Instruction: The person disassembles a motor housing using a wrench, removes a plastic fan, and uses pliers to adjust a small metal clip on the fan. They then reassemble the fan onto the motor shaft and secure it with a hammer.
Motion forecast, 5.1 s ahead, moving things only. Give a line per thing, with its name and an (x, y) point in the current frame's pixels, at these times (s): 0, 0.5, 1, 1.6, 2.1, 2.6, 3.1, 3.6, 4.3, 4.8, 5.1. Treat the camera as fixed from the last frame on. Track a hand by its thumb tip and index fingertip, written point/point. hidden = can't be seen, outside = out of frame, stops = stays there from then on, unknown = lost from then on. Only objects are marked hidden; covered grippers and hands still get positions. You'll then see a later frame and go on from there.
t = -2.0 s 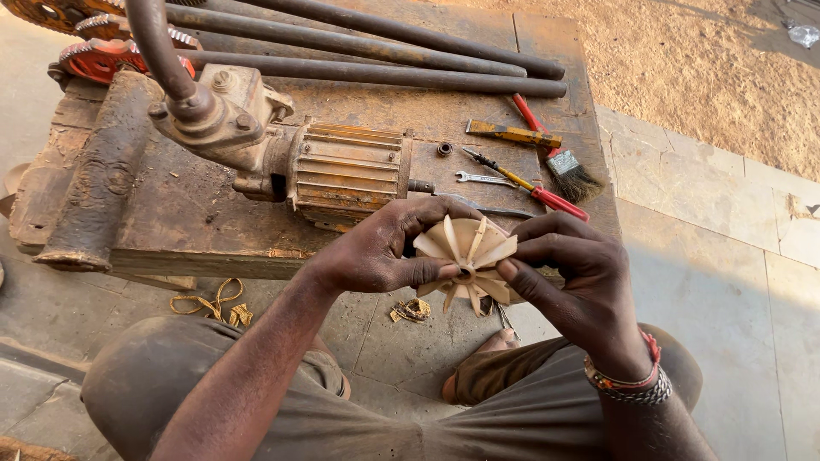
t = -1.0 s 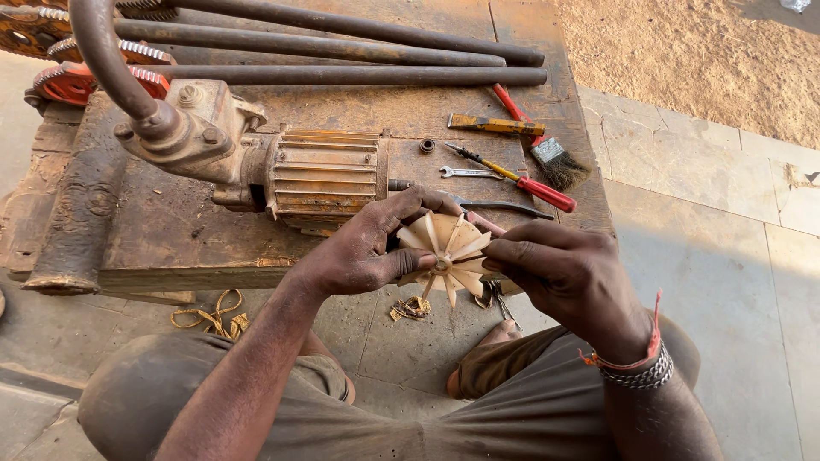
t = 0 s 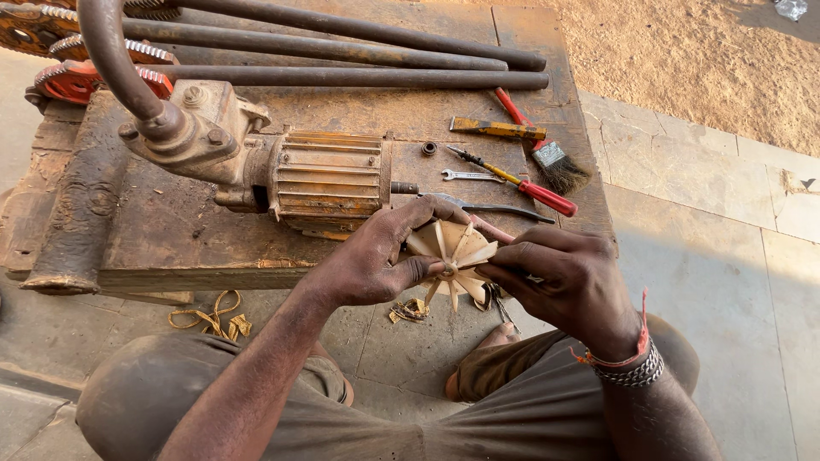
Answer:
cream plastic fan: (452, 264) (455, 260) (455, 257) (457, 251) (469, 254) (479, 257) (482, 244) (479, 244) (475, 207) (459, 182) (478, 184)
thin metal split pin: (473, 266) (473, 263) (472, 259) (472, 255) (486, 250) hidden hidden hidden (499, 190) (472, 167) hidden
left hand: (450, 272)/(466, 220) (454, 269)/(466, 219) (446, 265)/(462, 218) (439, 257)/(460, 210) (464, 254)/(468, 217) (477, 244)/(469, 200) (477, 238)/(454, 171) (474, 240)/(457, 173) (464, 218)/(428, 147) (415, 214)/(406, 117) (419, 207)/(422, 123)
right hand: (485, 273)/(491, 259) (490, 266)/(497, 256) (485, 261)/(493, 255) (486, 254)/(495, 245) (497, 250)/(502, 242) (506, 248)/(507, 238) (500, 244)/(507, 238) (499, 244)/(504, 238) (501, 223)/(491, 194) (463, 198)/(469, 185) (491, 189)/(491, 164)

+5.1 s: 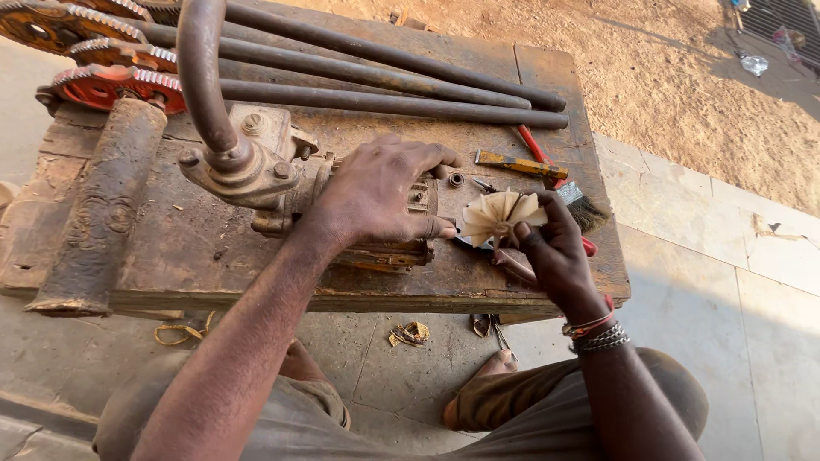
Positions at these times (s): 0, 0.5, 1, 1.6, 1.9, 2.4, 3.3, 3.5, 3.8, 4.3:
cream plastic fan: (501, 219) (474, 228) (462, 234) (455, 233) (453, 234) (445, 238) stops
combination pliers: (507, 260) (507, 260) (507, 260) (507, 260) (507, 260) (507, 260) (499, 246) (503, 244) (544, 206) (501, 223)
left hand: (449, 241)/(456, 158) (447, 247)/(453, 190) (446, 283)/(459, 191) (442, 281)/(458, 189) (438, 281)/(451, 195) (428, 284)/(444, 203) (432, 275)/(439, 202) (437, 269)/(442, 202) (444, 272)/(449, 203) (443, 274)/(452, 203)
right hand: (515, 225)/(515, 201) (489, 230)/(478, 202) (477, 223)/(464, 198) (464, 217)/(457, 189) (460, 218)/(456, 196) (448, 220)/(451, 205) (495, 286)/(499, 245) (506, 264)/(507, 242) (551, 237)/(537, 196) (539, 249)/(505, 229)

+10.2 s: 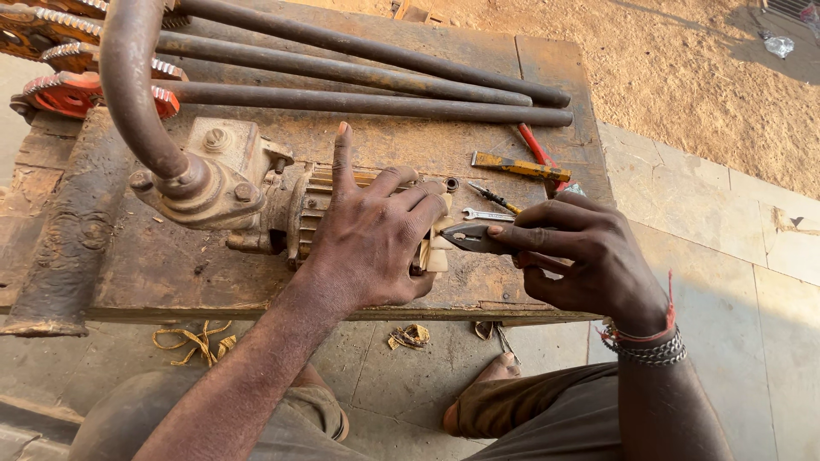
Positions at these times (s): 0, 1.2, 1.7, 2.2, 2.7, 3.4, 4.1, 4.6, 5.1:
cream plastic fan: (436, 241) (436, 238) (435, 236) (435, 235) (435, 234) (436, 237) (437, 239) (436, 239) (429, 225)
combination pliers: (497, 241) (509, 253) hidden (562, 272) hidden (576, 268) (555, 239) (551, 241) (566, 272)
red and yellow screwdriver: (516, 211) (516, 211) (516, 211) (516, 211) (516, 211) (516, 211) (516, 211) (516, 211) (584, 237)
left hand: (430, 281)/(429, 205) (429, 281)/(432, 210) (429, 280)/(432, 208) (426, 280)/(433, 200) (424, 276)/(449, 170) (430, 281)/(458, 181) (433, 256)/(438, 219) (428, 247)/(442, 194) (427, 236)/(439, 161)
right hand: (525, 259)/(494, 233) (527, 261)/(501, 233) (524, 257)/(495, 226) (524, 256)/(496, 223) (538, 257)/(517, 219) (539, 252)/(509, 218) (531, 237)/(518, 224) (505, 212)/(509, 196) (474, 199)/(483, 195)

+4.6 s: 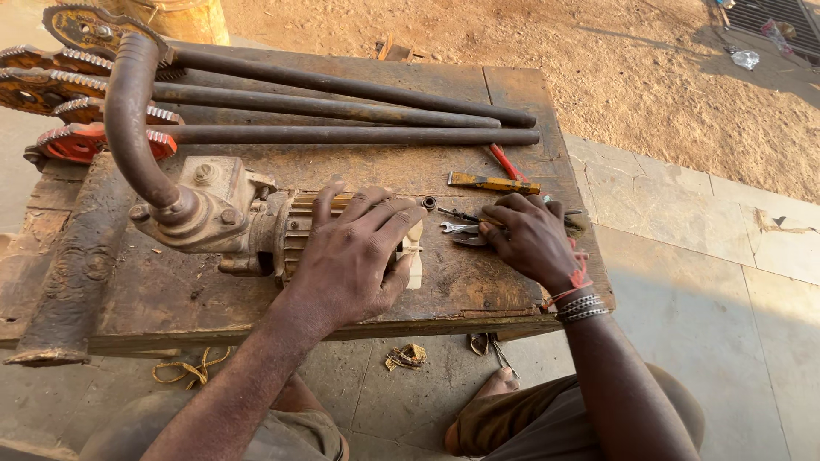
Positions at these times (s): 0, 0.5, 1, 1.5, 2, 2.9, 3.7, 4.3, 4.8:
cream plastic fan: (413, 254) (409, 242) (408, 243) (408, 243) (408, 243) (408, 243) (414, 247) (430, 252) (444, 249)
combination pliers: (487, 239) (369, 288) stops
red and yellow screwdriver: (479, 220) (542, 244) (605, 228) hidden hidden hidden hidden (269, 341) (237, 395)
left hand: (407, 262)/(416, 211) (407, 252)/(415, 183) (413, 233)/(418, 192) (416, 213)/(414, 191) (419, 206)/(421, 179) (416, 206)/(417, 194) (442, 228)/(425, 208) (437, 236)/(431, 212) (451, 232)/(445, 216)
right hand: (483, 227)/(486, 212) (454, 216)/(463, 212) (541, 158)/(545, 148) (578, 166)/(560, 136) (634, 202)/(542, 216) (591, 233)/(528, 250) (573, 266)/(513, 267) (557, 311)/(480, 282) (523, 339)/(468, 296)

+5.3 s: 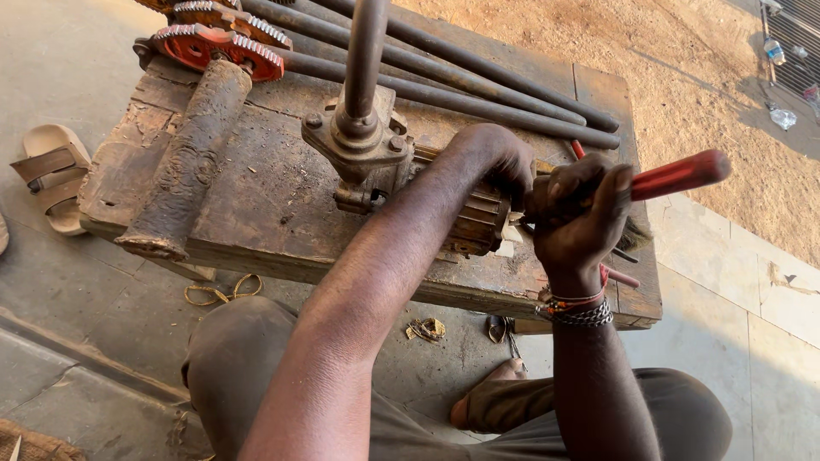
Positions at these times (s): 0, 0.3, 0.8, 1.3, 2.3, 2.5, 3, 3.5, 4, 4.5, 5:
cream plastic fan: (511, 230) (509, 233) (508, 229) (510, 230) (510, 231) (510, 230) (502, 243) (472, 222) (443, 245) (366, 234) (328, 100)
rusty motor pump with bent pipe: (410, 186) (410, 186) (410, 186) (410, 186) (410, 186) (408, 189) (408, 187) (414, 187) (397, 180) (443, 170) (439, 166)
red and yellow screwdriver: (621, 190) (613, 300) (640, 286) (632, 275) (613, 291) (587, 293) (598, 194) (586, 220) stops
left hand: (520, 212)/(514, 203) (513, 216)/(517, 202) (511, 211)/(514, 200) (511, 212)/(521, 199) (511, 207)/(513, 200) (518, 212)/(515, 207) (513, 228)/(515, 213) (534, 142)/(535, 137) (384, 25)/(378, 22) (580, 85)/(548, 76) (555, 143)/(587, 112)
right hand: (633, 179)/(572, 201) (617, 271)/(573, 280) (647, 254)/(591, 261) (634, 241)/(584, 249) (618, 253)/(579, 263) (562, 268)/(540, 273) (580, 207)/(594, 216) (510, 238)/(519, 188) (428, 325)/(459, 259) (498, 223)/(518, 195) (490, 216)/(521, 168)

